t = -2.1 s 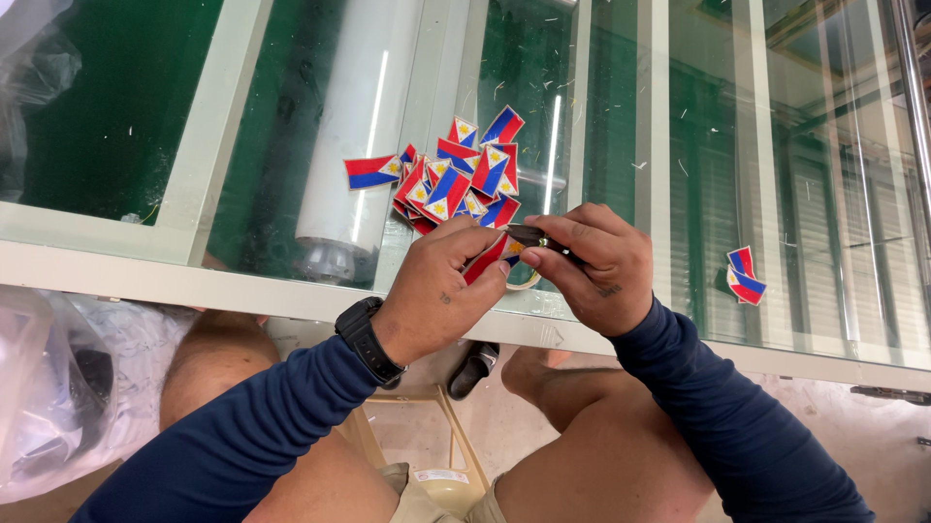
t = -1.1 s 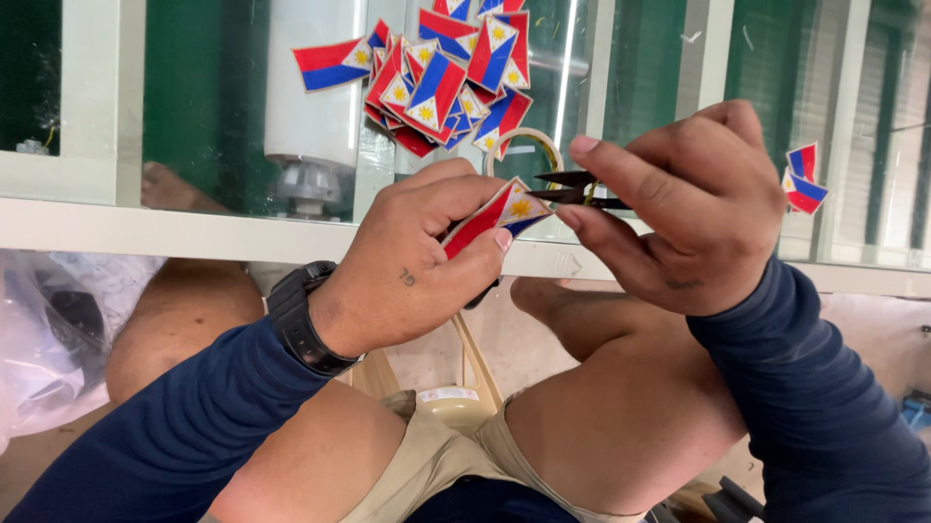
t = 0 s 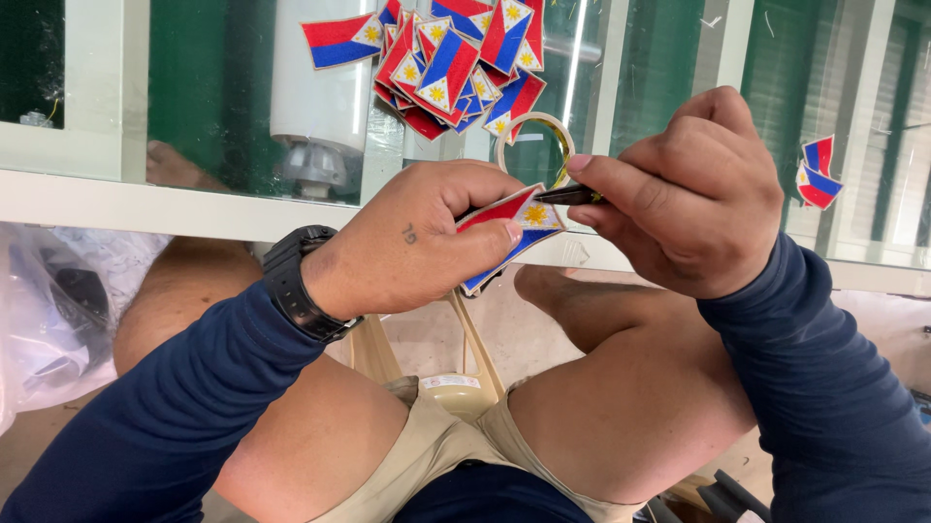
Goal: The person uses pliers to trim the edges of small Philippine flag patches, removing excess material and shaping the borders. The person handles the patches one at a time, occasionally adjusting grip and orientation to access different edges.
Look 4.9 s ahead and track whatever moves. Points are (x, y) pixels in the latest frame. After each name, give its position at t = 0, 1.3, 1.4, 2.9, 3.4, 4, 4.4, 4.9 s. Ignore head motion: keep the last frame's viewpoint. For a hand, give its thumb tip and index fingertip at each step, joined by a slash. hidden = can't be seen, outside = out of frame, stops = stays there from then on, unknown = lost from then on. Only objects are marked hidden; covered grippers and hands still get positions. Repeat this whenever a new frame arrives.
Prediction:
black thread snips: (585, 195) (583, 205) (583, 205) (588, 197) (593, 199) (596, 195) (595, 194) (586, 228)
left hand: (516, 230)/(528, 233) (496, 236)/(522, 213) (498, 237)/(527, 207) (504, 225)/(515, 210) (507, 231)/(523, 224) (508, 227)/(534, 204) (512, 222)/(529, 210) (525, 221)/(549, 235)
right hand: (562, 221)/(581, 164) (568, 229)/(580, 176) (568, 229)/(579, 177) (571, 211)/(584, 165) (576, 228)/(578, 165) (582, 220)/(591, 164) (571, 217)/(589, 160) (582, 232)/(598, 203)

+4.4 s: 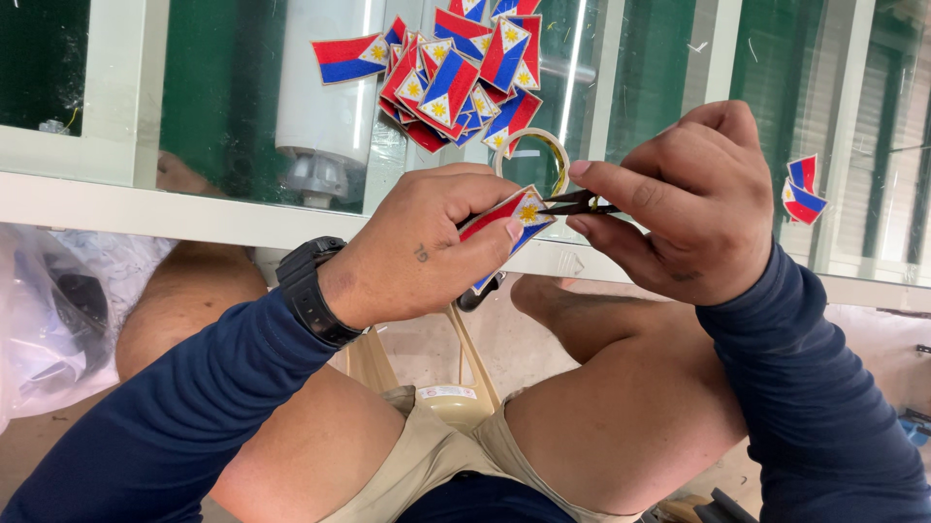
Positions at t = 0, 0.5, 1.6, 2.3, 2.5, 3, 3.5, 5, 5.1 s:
black thread snips: (588, 203) (579, 235) (582, 232) (584, 233) (589, 223) (670, 78) (593, 181) stops
Philippine flag patch: (502, 232) (506, 255) (508, 254) (511, 255) (512, 254) (515, 227) (508, 200) stops
left hand: (509, 229)/(526, 218) (521, 228)/(545, 242) (512, 238)/(534, 232) (515, 240)/(542, 232) (514, 238)/(538, 231) (514, 228)/(525, 202) (510, 203)/(526, 165) stops
right hand: (565, 225)/(582, 171) (575, 239)/(590, 211) (574, 250)/(578, 204) (569, 239)/(575, 206) (584, 236)/(596, 201) (691, 99)/(626, 96) (577, 196)/(594, 152) (573, 189)/(590, 147) (573, 189)/(590, 147)

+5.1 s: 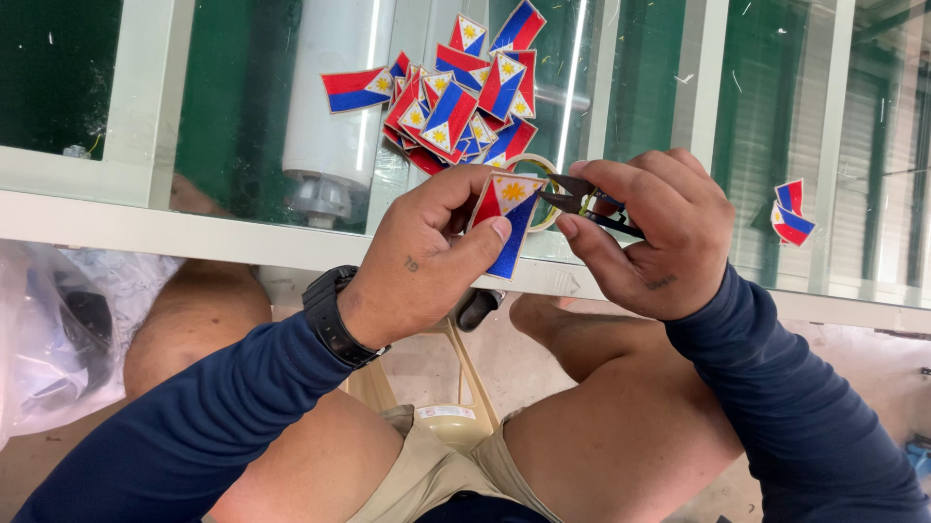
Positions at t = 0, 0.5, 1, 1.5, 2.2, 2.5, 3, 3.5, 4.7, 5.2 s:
black thread snips: (588, 203) (582, 204) (602, 198) (568, 198) (582, 196) (571, 199) (568, 212) (571, 216) (584, 207) (582, 205)
left hand: (504, 225)/(520, 192) (508, 228)/(526, 189) (510, 221)/(516, 188) (506, 229)/(517, 195) (509, 225)/(519, 200) (513, 224)/(515, 195) (513, 230)/(515, 201) (500, 203)/(518, 228) (498, 197)/(518, 183) (499, 198)/(519, 182)
right hand: (566, 211)/(581, 172) (559, 213)/(578, 174) (568, 211)/(592, 168) (551, 216)/(567, 161) (565, 217)/(577, 166) (558, 217)/(567, 164) (551, 226)/(574, 196) (543, 227)/(583, 197) (557, 215)/(598, 187) (556, 209)/(593, 184)

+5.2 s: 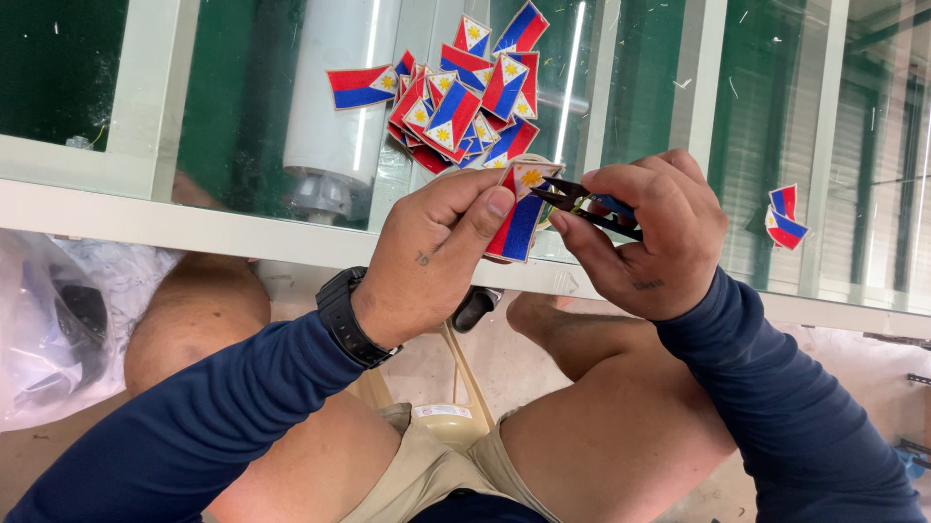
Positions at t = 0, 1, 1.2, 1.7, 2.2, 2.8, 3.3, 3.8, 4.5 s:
black thread snips: (585, 203) (574, 211) (572, 207) (575, 205) (562, 214) (548, 241) (567, 207) (598, 218) (559, 214)
Philippine flag patch: (519, 211) (524, 230) (518, 230) (520, 215) (527, 228) (521, 239) (526, 228) (519, 214) (525, 224)
left hand: (504, 195)/(523, 179) (500, 201)/(529, 180) (500, 194)/(531, 183) (503, 189)/(525, 162) (505, 193)/(535, 185) (493, 191)/(528, 206) (492, 182)/(530, 182) (483, 176)/(519, 172) (498, 186)/(530, 180)
right hand: (559, 207)/(596, 183) (554, 217)/(588, 190) (548, 219)/(584, 186) (554, 214)/(587, 187) (543, 217)/(577, 200) (558, 243)/(548, 250) (553, 218)/(578, 185) (566, 239)/(603, 187) (551, 234)/(563, 192)

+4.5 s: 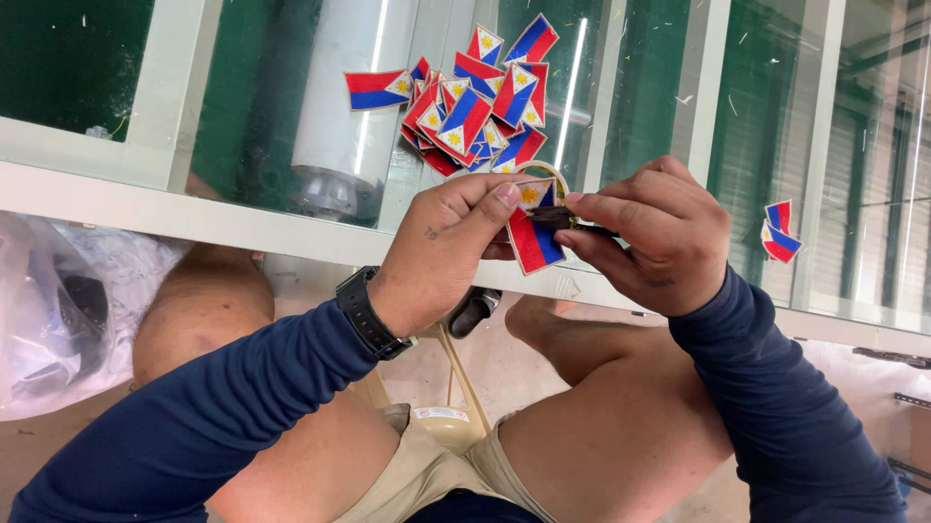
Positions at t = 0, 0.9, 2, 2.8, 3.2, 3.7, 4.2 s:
black thread snips: (567, 218) (564, 221) (561, 220) (589, 214) (591, 176) (589, 185) (809, 204)
Philippine flag patch: (534, 227) (528, 229) (531, 229) (516, 203) (529, 200) (514, 189) (736, 176)
left hand: (510, 189)/(539, 185) (508, 189)/(541, 186) (509, 191)/(542, 184) (489, 171)/(516, 159) (508, 193)/(525, 179) (528, 184)/(531, 183) (470, 192)/(488, 227)
right hand: (558, 237)/(573, 197) (552, 240)/(569, 200) (549, 236)/(572, 203) (541, 239)/(545, 207) (557, 193)/(551, 193) (559, 197)/(553, 199) (782, 188)/(760, 189)

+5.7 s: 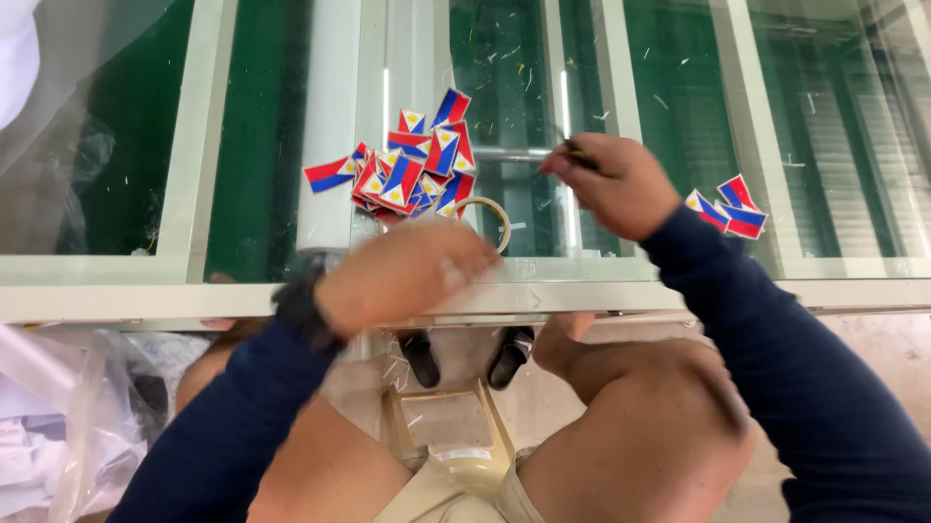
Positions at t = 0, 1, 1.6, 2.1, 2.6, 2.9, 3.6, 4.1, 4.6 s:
black thread snips: (576, 154) (537, 202) (540, 169) (566, 159) (547, 182) (523, 201) (512, 210) (512, 210) (507, 203)
thin roll of tape: (479, 228) (479, 228) (483, 195) (524, 188) (478, 193) (462, 202) stops
Philippine flag patch: (442, 151) (388, 170) (429, 249) (452, 262) (471, 273) (459, 277) (455, 283) (456, 283) (462, 279)
Philippine flag patch: (455, 195) (455, 195) (461, 263) (442, 192) (424, 199) stops
left hand: (482, 281)/(502, 265) (357, 157)/(374, 134) (456, 236)/(443, 205) (460, 235)/(452, 219) (491, 223)/(492, 199) (477, 227)/(487, 194) (475, 230)/(484, 190) (476, 229)/(484, 189) (478, 219)/(494, 193)
right hand: (562, 167)/(554, 173) (498, 199)/(518, 198) (504, 167)/(517, 162) (534, 165)/(544, 162) (509, 202)/(521, 165) (512, 212)/(514, 186) (501, 227)/(502, 197) (500, 226)/(503, 199) (493, 217)/(498, 190)

